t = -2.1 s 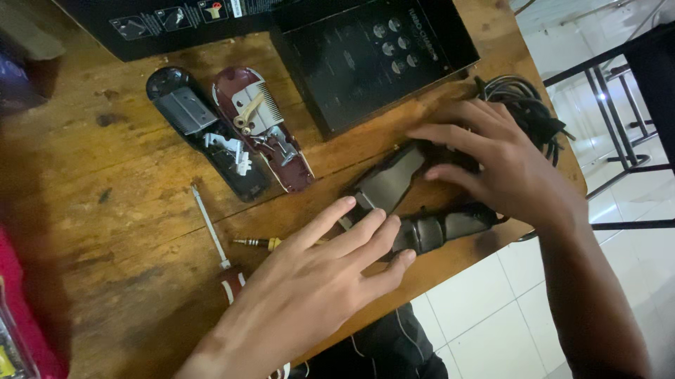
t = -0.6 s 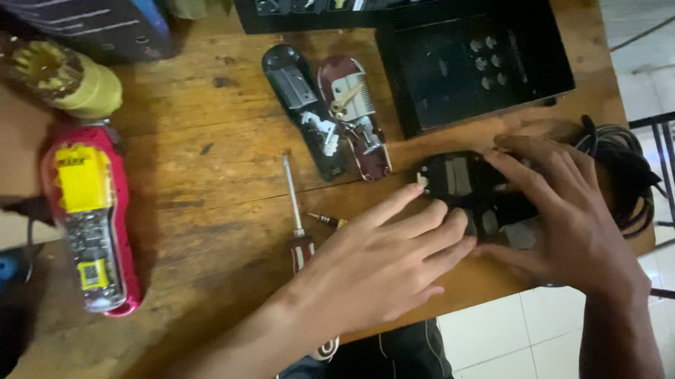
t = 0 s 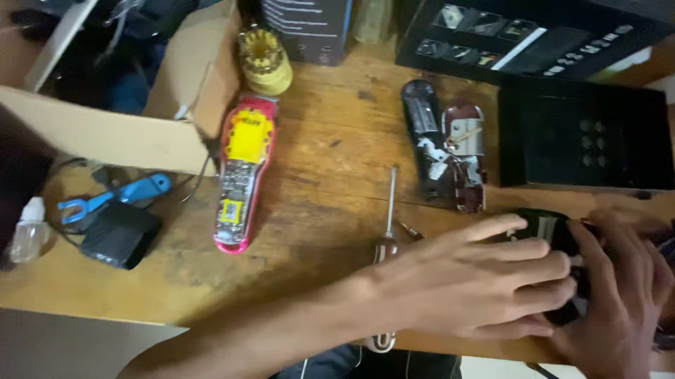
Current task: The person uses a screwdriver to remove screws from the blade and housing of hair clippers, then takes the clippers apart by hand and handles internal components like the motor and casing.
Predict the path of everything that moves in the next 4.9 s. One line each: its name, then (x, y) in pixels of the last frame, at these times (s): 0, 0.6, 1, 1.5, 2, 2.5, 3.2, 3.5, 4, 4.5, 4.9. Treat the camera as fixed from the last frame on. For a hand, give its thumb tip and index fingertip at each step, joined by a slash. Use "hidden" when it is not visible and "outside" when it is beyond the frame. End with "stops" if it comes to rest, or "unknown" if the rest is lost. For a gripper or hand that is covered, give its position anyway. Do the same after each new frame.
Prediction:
pink and yellow hair clipper: (244, 171) (244, 171) (244, 171) (271, 160) (389, 132) (422, 104) (370, 120) (362, 128) (352, 129) (371, 132) (374, 132)
small yellow screwdriver: (412, 232) (412, 232) (412, 232) (482, 258) (583, 137) (539, 98) (541, 129) (411, 187) (364, 242) (448, 173) (441, 171)
black and silver corded clipper: (548, 232) (566, 230) (596, 231) stops
black and silver corded clipper: (570, 295) (554, 271) (591, 276) stops
left hand: (540, 330)/(560, 286) (404, 223)/(403, 183) (270, 215)/(227, 186) (272, 216)/(231, 168) (354, 209)/(324, 148) (433, 175)/(448, 113) (385, 165)/(377, 99) (383, 162)/(380, 127) (383, 158)/(377, 127) (389, 176)/(381, 112) (391, 175)/(380, 108)
right hand: (525, 286)/(577, 232) (543, 292)/(606, 264) (463, 288)/(494, 260) (485, 266)/(501, 261) (494, 185)/(481, 122) (453, 128)/(471, 93) (524, 137)/(547, 114) (418, 194)/(441, 174) (382, 252)/(388, 229) (449, 182)/(432, 178) (446, 185)/(429, 191)

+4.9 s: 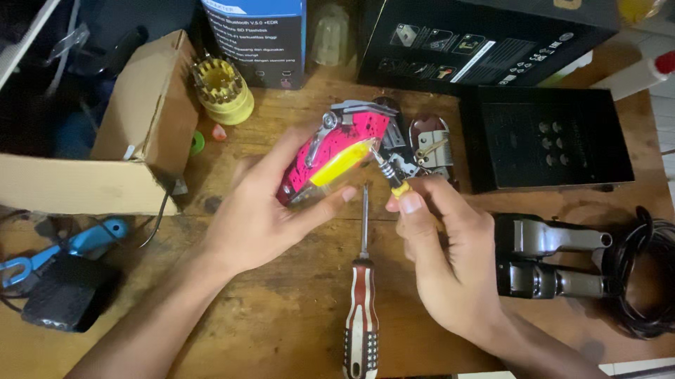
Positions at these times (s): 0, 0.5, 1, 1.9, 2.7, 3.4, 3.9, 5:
pink and yellow hair clipper: (332, 155) (332, 156) (338, 161) (346, 164) stops
small yellow screwdriver: (400, 188) (400, 188) (415, 194) (424, 196) (420, 188) (423, 196) (427, 192) (422, 189)
left hand: (352, 197)/(333, 130) (351, 196)/(330, 131) (332, 200)/(318, 138) (337, 200)/(323, 144) (346, 198)/(324, 135) (350, 195)/(328, 143) (346, 197)/(325, 154) (342, 194)/(321, 154)
right hand: (407, 203)/(392, 210) (411, 202)/(394, 215) (408, 196)/(417, 179) (403, 188)/(423, 191) (426, 191)/(429, 199) (410, 201)/(423, 191) (409, 191)/(421, 176) (405, 192)/(423, 184)

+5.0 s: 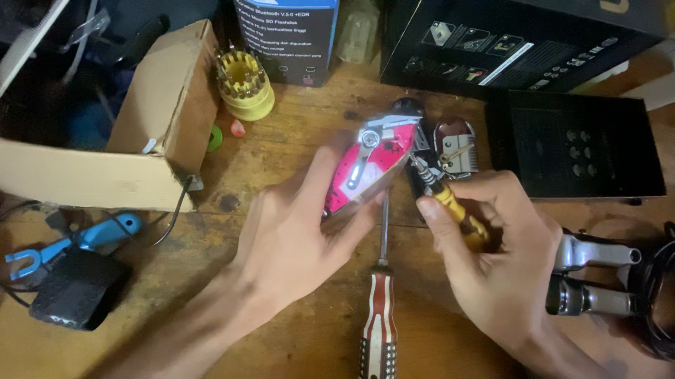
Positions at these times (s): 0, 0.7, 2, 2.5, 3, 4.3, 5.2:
pink and yellow hair clipper: (368, 166) (369, 169) (369, 167) (360, 157) (325, 135) (320, 150) (322, 147)
small yellow screwdriver: (447, 200) (438, 189) (454, 204) (448, 205) (392, 215) (414, 233) (371, 258)
left hand: (364, 200)/(344, 157) (352, 199)/(344, 154) (355, 198)/(347, 138) (355, 187)/(336, 131) (345, 170)/(304, 108) (323, 156)/(339, 143) (328, 148)/(338, 128)
right hand: (431, 202)/(450, 195) (450, 192)/(448, 190) (438, 200)/(466, 188) (436, 204)/(460, 189) (391, 222)/(383, 198) (399, 240)/(398, 229) (373, 273)/(375, 252)

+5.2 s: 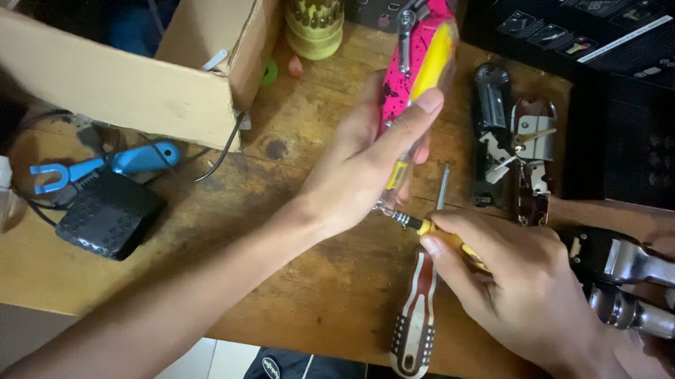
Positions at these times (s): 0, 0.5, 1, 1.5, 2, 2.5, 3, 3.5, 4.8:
pink and yellow hair clipper: (415, 95) (432, 101) (418, 100) (419, 100) (420, 98) (412, 96) (408, 96) (404, 95) (400, 95)
small yellow screwdriver: (432, 231) (440, 237) (429, 224) (440, 226) (439, 226) (440, 224) (444, 223) (446, 226) (448, 220)
left hand: (441, 93)/(426, 78) (405, 88)/(423, 79) (381, 78)/(422, 97) (382, 80)/(420, 85) (384, 71)/(420, 97) (373, 71)/(425, 111) (369, 69)/(420, 103) (364, 59)/(419, 102) (360, 69)/(406, 92)
right hand: (433, 247)/(438, 225) (431, 254)/(438, 239) (428, 229)/(459, 233) (421, 242)/(451, 228) (427, 248)/(456, 240) (436, 242)/(451, 229) (436, 242)/(455, 221) (429, 240)/(454, 218) (443, 235)/(457, 215)

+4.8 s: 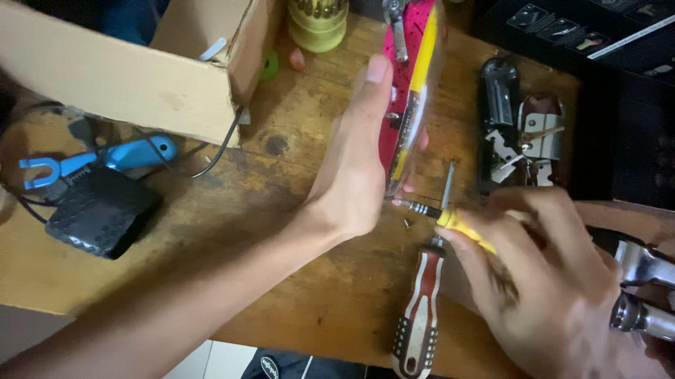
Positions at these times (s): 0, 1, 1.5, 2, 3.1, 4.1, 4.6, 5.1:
pink and yellow hair clipper: (409, 91) (404, 90) (405, 84) (404, 86) (415, 102) (437, 100) (427, 97) (429, 99)
small yellow screwdriver: (452, 221) (456, 221) (476, 204) hidden (442, 222) (427, 222) (445, 225) (462, 241)
left hand: (370, 62)/(414, 89) (365, 57)/(410, 70) (366, 48)/(415, 80) (366, 55)/(415, 72) (424, 69)/(427, 114) (468, 109)/(445, 87) (457, 103)/(438, 89) (460, 98)/(442, 82)
right hand: (447, 237)/(462, 216) (445, 230)/(455, 203) (488, 224)/(476, 181) (447, 231)/(442, 211) (450, 243)/(449, 213) (435, 246)/(438, 222) (464, 228)/(477, 233) (434, 244)/(468, 234)

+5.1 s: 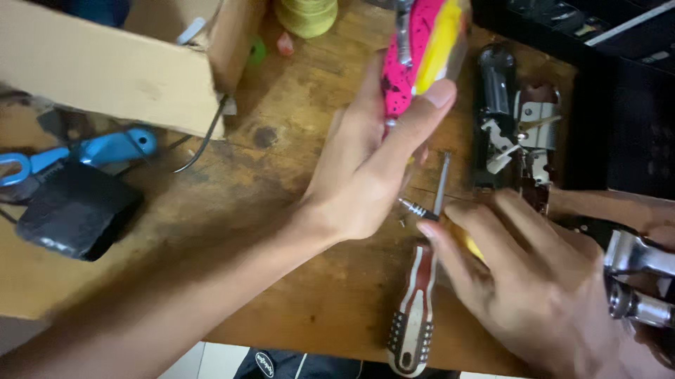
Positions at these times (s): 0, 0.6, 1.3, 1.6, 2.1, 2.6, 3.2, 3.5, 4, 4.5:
pink and yellow hair clipper: (419, 79) (431, 42) (391, 50) (398, 36) hidden hidden hidden hidden hidden hidden
small yellow screwdriver: (451, 228) (462, 197) (538, 176) (589, 189) hidden hidden hidden hidden hidden hidden
left hand: (454, 79)/(433, 61) (450, 59)/(446, 32) (401, 68)/(408, 25) (397, 62)/(397, 15) unknown
right hand: (423, 232)/(457, 221) (462, 211)/(485, 217) (554, 202)/(547, 179) (594, 223)/(595, 202) unknown

